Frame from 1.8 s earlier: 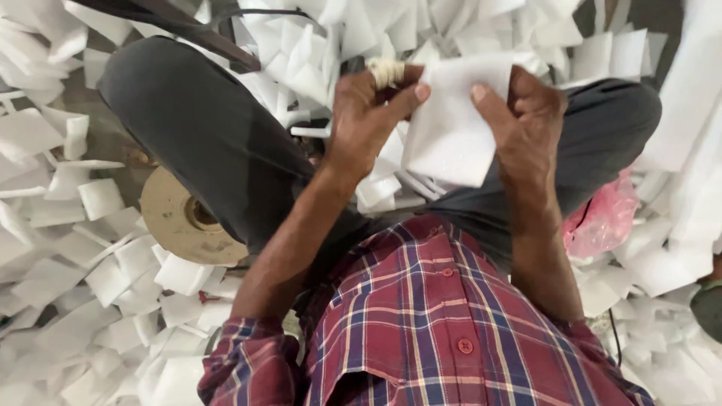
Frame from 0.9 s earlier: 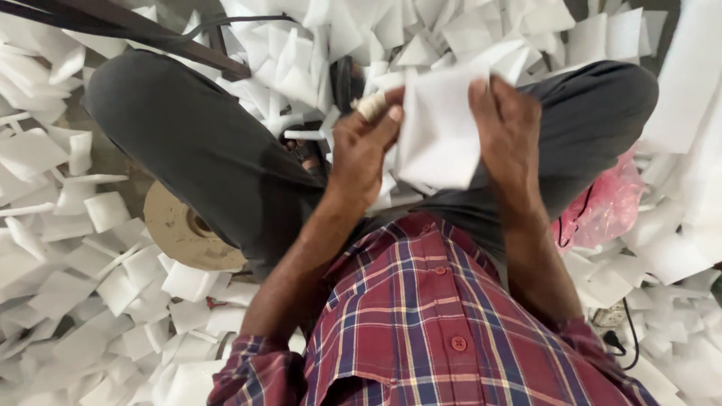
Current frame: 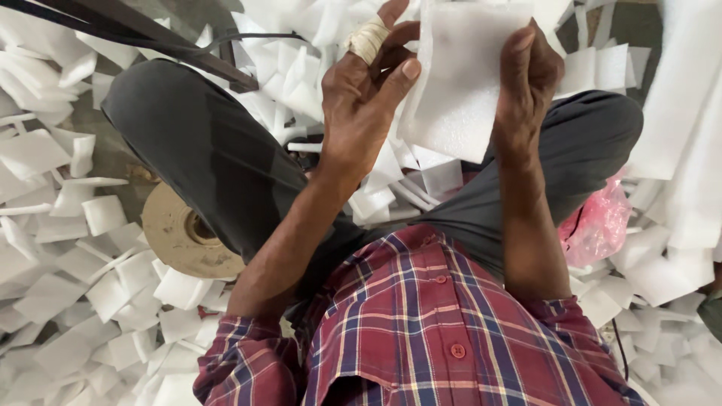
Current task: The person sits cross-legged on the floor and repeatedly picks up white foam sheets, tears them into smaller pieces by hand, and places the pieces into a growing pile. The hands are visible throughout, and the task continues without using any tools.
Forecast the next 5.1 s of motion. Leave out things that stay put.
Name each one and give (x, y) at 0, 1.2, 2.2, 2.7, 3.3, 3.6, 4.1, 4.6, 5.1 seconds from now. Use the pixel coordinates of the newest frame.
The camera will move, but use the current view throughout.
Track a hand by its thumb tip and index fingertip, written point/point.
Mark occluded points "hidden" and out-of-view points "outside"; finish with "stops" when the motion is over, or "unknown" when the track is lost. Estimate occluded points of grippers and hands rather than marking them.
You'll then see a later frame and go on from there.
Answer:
white foam corner cap: (463, 79) (461, 193) (452, 153) (542, 13) (446, 34) (438, 64) (422, 106) (416, 102) (427, 100)
left hand: (416, 65)/(402, 10) (430, 190)/(435, 148) (402, 152)/(420, 136) (396, 139)/(405, 121) (438, 222)/(437, 208) (441, 228)/(444, 213) (416, 230)/(417, 226) (409, 247)/(409, 237) (375, 258)/(373, 243)
right hand: (526, 38)/(491, 62) (494, 160)/(497, 132) (480, 126)/(487, 93) outside (494, 25)/(519, 3) (479, 60)/(501, 34) (452, 97)/(469, 76) (435, 84)/(447, 59) (446, 86)/(463, 64)

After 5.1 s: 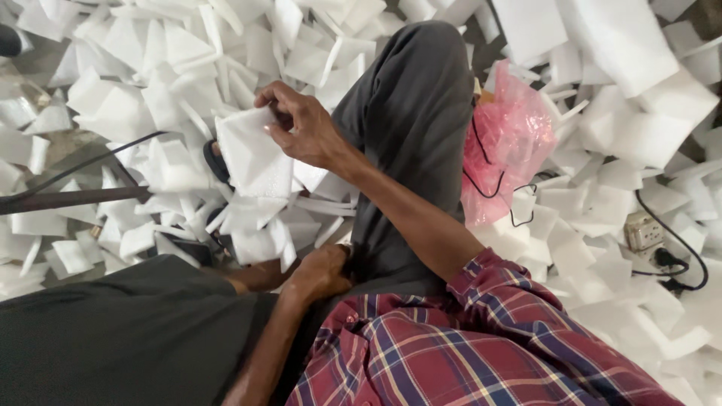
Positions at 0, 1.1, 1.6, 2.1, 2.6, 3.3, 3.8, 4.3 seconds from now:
white foam corner cap: (255, 152) (266, 154) (273, 158) (274, 154) (278, 161) (350, 134) hidden hidden
left hand: (346, 282)/(339, 268) (357, 274)/(354, 250) (370, 254)/(368, 245) (374, 240)/(367, 231) (379, 249)/(373, 238) (315, 277)/(301, 272) (310, 257)/(297, 248) (312, 255)/(298, 244)
right hand: (263, 129)/(259, 104) (279, 127)/(273, 103) (286, 131)/(279, 109) (285, 127)/(279, 106) (287, 135)/(280, 113) (331, 105)/(318, 99) outside (423, 18)/outside

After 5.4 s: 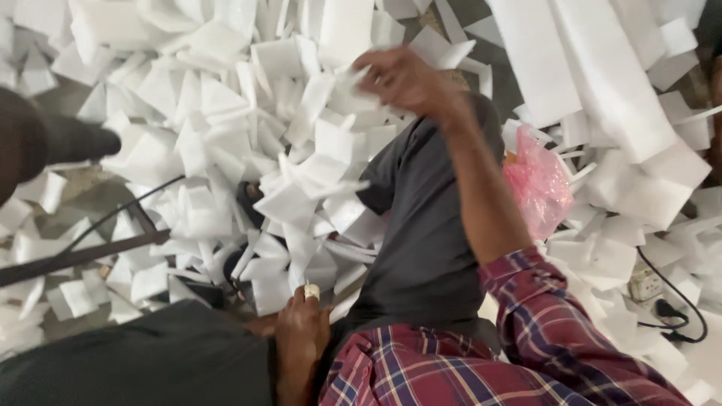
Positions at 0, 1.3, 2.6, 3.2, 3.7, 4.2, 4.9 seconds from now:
white foam square: hidden hidden hidden (340, 154) (307, 278) (320, 194) (261, 192)
glossy white foam square: hidden hidden hidden hidden (279, 222) (294, 225) (218, 242)
left hand: (328, 309)/(316, 305) (308, 327)/(295, 317) (343, 300)/(333, 297) (311, 250)/(293, 232) (275, 231)/(269, 206) (288, 230)/(304, 252) (190, 249)/(213, 239)
right hand: (360, 87)/(359, 72) (467, 58)/(468, 54) (438, 87)/(418, 81) (350, 146)/(340, 138) (318, 292)/(286, 271) (311, 196)/(311, 179) (252, 188)/(241, 163)

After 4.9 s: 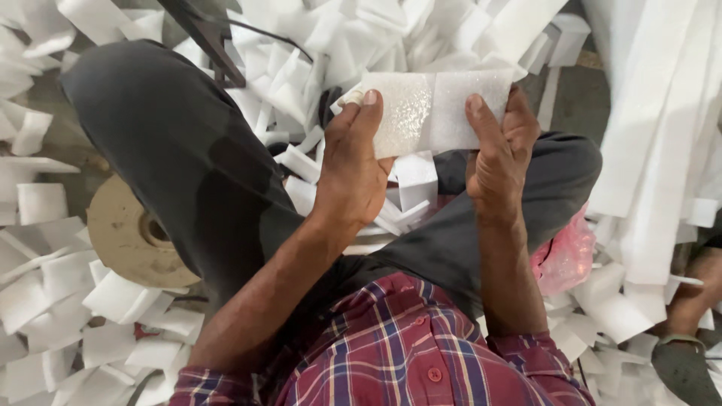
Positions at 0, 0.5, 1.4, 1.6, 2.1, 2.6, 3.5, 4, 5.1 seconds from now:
white foam square: (469, 109) (495, 20) (436, 55) (431, 28) (455, 103) (498, 149) (493, 168) (485, 147) (460, 150)
glossy white foam square: (397, 114) (410, 21) (384, 72) (379, 57) (408, 111) (442, 143) (455, 163) hidden (448, 120)
left hand: (369, 98)/(393, 108) outside/(390, 13) (388, 48)/(389, 43) (384, 44)/(382, 35) (398, 102)/(413, 85) (417, 114)/(463, 111) (449, 167)/(462, 139) (449, 149)/(457, 141) (420, 122)/(418, 120)
right hand: (473, 100)/(480, 74) (493, 12)/(499, 5) (420, 52)/(433, 37) (416, 35)/(429, 32) (445, 101)/(452, 84) (491, 144)/(501, 129) (505, 166)/(522, 131) (510, 158)/(488, 140) (468, 144)/(491, 95)

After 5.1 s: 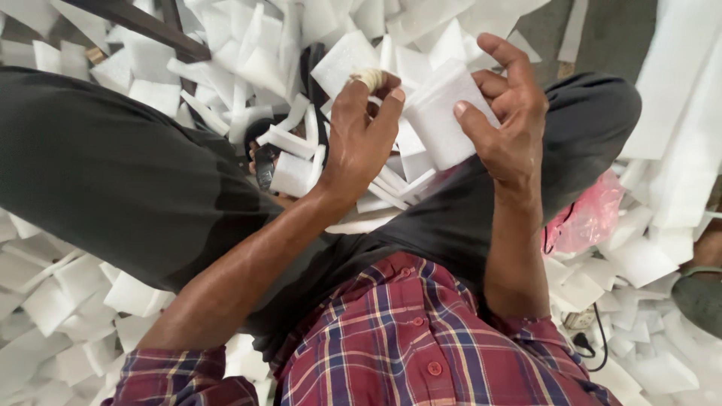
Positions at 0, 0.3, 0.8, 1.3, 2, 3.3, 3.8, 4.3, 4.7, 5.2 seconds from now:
white foam square: (451, 117) (437, 61) (414, 68) (431, 101) (525, 56) hidden (502, 51) (494, 78) (446, 165) (441, 187)
glossy white foam square: (434, 81) (420, 22) hidden hidden hidden hidden hidden hidden hidden hidden
small white foam square: hidden hidden hidden hidden hidden hidden hidden (375, 107) (388, 142) (411, 206)
left hand: (398, 91)/(398, 87) (347, 31)/(345, 0) outside/(392, 10) (432, 47)/(421, 51) (360, 116)/(361, 107) (360, 141)/(340, 121) (354, 140)/(350, 129) (364, 119)/(371, 75) (391, 173)/(379, 132) (424, 232)/(432, 175)
right hand: (460, 109)/(485, 44) (447, 49)/outside (419, 67)/outside (431, 91)/outside (550, 50)/(567, 33) unknown

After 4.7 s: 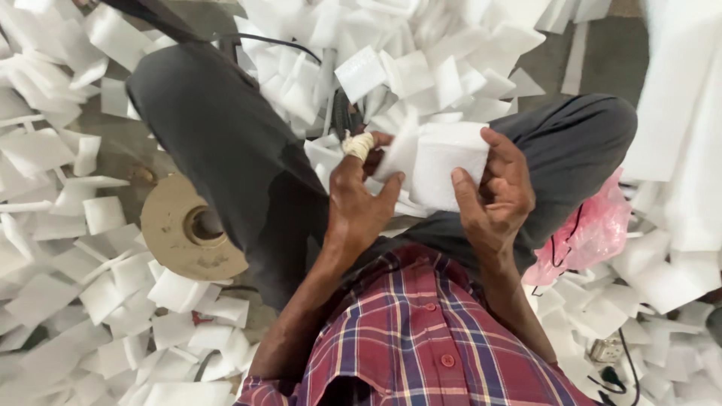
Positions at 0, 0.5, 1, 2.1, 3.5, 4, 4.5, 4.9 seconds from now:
white foam square: (449, 167) (446, 188) (446, 186) (467, 169) (444, 104) (446, 18) (432, 121) (448, 143)
small white foam square: (397, 149) (414, 198) (422, 192) (421, 158) (402, 100) (404, 112) (405, 120) (424, 141)
left hand: (400, 176)/(389, 140) (428, 224)/(431, 169) (424, 210)/(437, 165) (420, 183)/(416, 130) (320, 118)/(385, 53) (334, 15)/outside (393, 121)/(392, 83) (413, 151)/(413, 105)
right hand: (460, 170)/(487, 130) (461, 181)/(472, 145) (455, 183)/(472, 142) (471, 172)/(507, 123) (443, 98)/(473, 45) outside (425, 121)/(446, 78) (437, 144)/(459, 103)

